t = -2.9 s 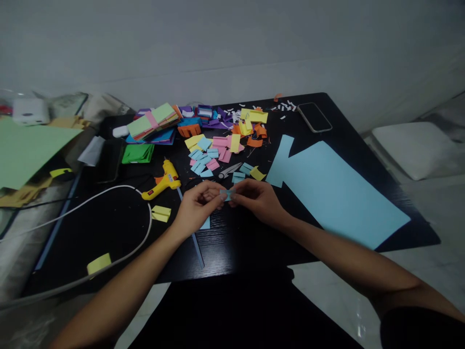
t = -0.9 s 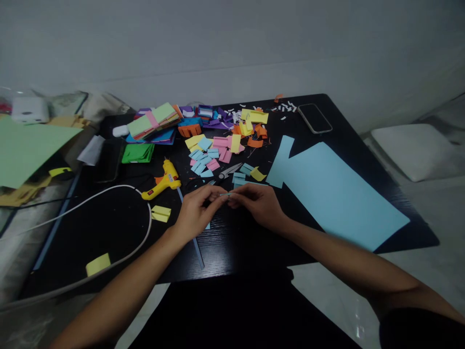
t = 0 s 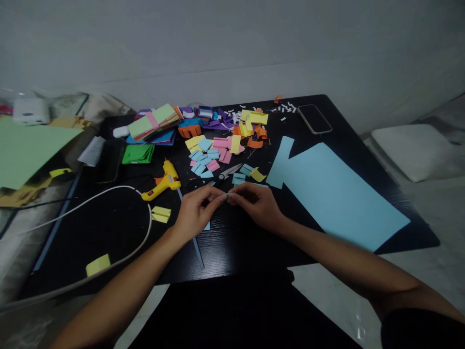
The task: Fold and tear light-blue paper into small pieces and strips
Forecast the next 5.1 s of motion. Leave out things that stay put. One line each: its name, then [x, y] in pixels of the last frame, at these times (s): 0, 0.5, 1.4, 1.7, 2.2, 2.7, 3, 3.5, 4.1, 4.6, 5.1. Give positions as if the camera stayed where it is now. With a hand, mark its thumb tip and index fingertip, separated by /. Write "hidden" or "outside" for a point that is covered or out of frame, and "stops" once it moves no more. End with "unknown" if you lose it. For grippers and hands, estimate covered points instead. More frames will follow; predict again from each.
small folded light-blue paper piece: [227, 196] [228, 195] [231, 193] [230, 193] [230, 193] [227, 194] [228, 197] [228, 193] [237, 186] [238, 183] [237, 181]
yellow hot glue gun: [168, 180] [168, 180] [168, 180] [168, 180] [168, 180] [168, 180] [168, 180] [168, 180] [170, 176] [185, 172] [208, 197]
left hand: [226, 197]/[226, 199] [226, 197]/[227, 194] [228, 198]/[225, 200] [228, 197]/[227, 200] [229, 198]/[227, 198] [227, 196]/[224, 199] [229, 196]/[226, 202] [228, 197]/[227, 205] [163, 189]/[160, 179] [186, 183]/[186, 174] [209, 201]/[208, 199]
right hand: [228, 196]/[229, 196] [229, 197]/[230, 197] [231, 195]/[234, 187] [229, 199]/[232, 185] [228, 200]/[231, 195] [226, 200]/[232, 202] [225, 201]/[233, 205] [228, 192]/[232, 195] [234, 186]/[240, 187] [234, 187]/[243, 185] [235, 186]/[240, 182]

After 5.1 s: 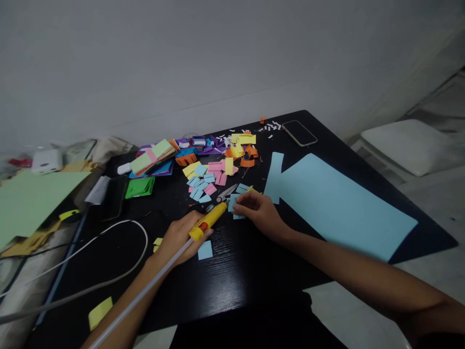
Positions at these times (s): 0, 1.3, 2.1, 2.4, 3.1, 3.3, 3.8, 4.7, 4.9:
small folded light-blue paper piece: [233, 203] [233, 201] [232, 204] [231, 207] [230, 224] [226, 217] [225, 216] stops
yellow hot glue gun: [206, 223] [209, 226] [185, 206] [171, 208] [165, 214] stops
left hand: [208, 227]/[207, 224] [208, 232]/[206, 232] [186, 215]/[186, 207] [166, 217]/[163, 208] [227, 221]/[224, 227] [221, 216]/[220, 220] [226, 220]/[220, 228] [214, 212]/[219, 221] [178, 209]/[182, 199]
right hand: [232, 208]/[237, 203] [233, 204]/[237, 200] [235, 198]/[235, 202] [231, 210]/[235, 204] [224, 228]/[232, 216] [225, 225]/[232, 214] [226, 224]/[232, 209] [229, 219]/[229, 212] [230, 216]/[232, 211]

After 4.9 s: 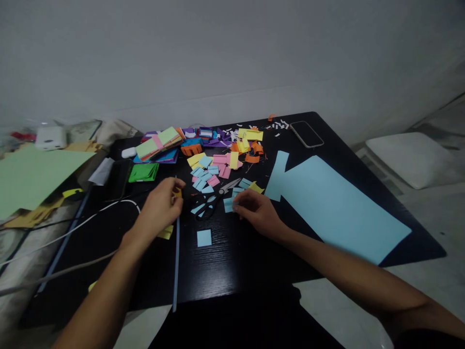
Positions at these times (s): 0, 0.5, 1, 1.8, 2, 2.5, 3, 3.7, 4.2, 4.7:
yellow hot glue gun: [177, 194] [173, 193] [200, 213] [201, 214] [204, 216] [207, 218] [204, 216] [168, 196] stops
left hand: [181, 197]/[185, 188] [164, 202]/[165, 193] [203, 218]/[200, 217] [203, 220]/[200, 220] [206, 222]/[204, 222] [209, 225]/[205, 224] [207, 222]/[208, 215] [159, 207]/[160, 196] [219, 219]/[217, 207] [223, 214]/[218, 220]
right hand: [232, 208]/[234, 204] [234, 208]/[231, 206] [234, 205]/[235, 204] [234, 206]/[237, 205] [236, 209]/[237, 207] [234, 211]/[238, 202] [234, 210]/[230, 200] [231, 211]/[231, 201] [227, 217]/[229, 207] [227, 217]/[229, 210]

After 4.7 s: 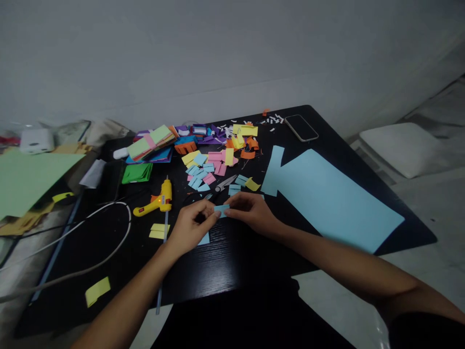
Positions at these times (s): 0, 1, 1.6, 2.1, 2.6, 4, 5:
small folded light-blue paper piece: [222, 210] [223, 211] [221, 212] [212, 206] [192, 162] stops
left hand: [219, 211]/[215, 218] [221, 211]/[221, 218] [217, 210]/[218, 217] [208, 203]/[202, 219] [192, 191]/[196, 199] [193, 202]/[199, 206] [200, 208]/[207, 210]
right hand: [223, 214]/[225, 207] [222, 213]/[227, 212] [221, 213]/[228, 213] [225, 200]/[231, 214] [220, 220]/[223, 216] [318, 178]/[325, 163] [330, 166]/[334, 162]

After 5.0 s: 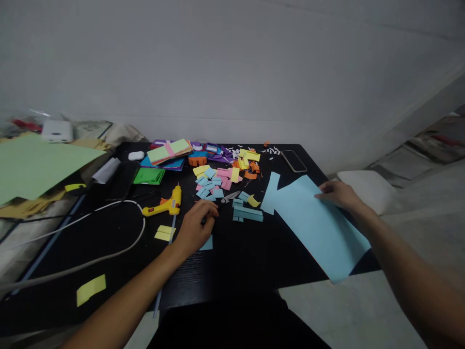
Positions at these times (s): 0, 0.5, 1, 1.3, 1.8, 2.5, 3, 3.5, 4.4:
large light-blue paper sheet: [320, 221] [319, 219] [324, 218] [324, 212] [306, 178] [231, 193] [231, 212] [245, 229] [211, 204]
left hand: [209, 214]/[216, 217] [208, 215]/[216, 216] [208, 213]/[215, 215] [207, 212]/[215, 214] [212, 201]/[217, 203] [194, 192]/[215, 202] [212, 200]/[209, 190] [199, 217]/[207, 214] [201, 199]/[198, 193]
right hand: [316, 194]/[319, 192] [324, 187]/[324, 191] [333, 184]/[329, 183] [349, 175]/[344, 173] [342, 152]/[338, 146] [260, 165]/[262, 160] [250, 200]/[253, 180] [268, 187]/[260, 192] [226, 178]/[229, 176]

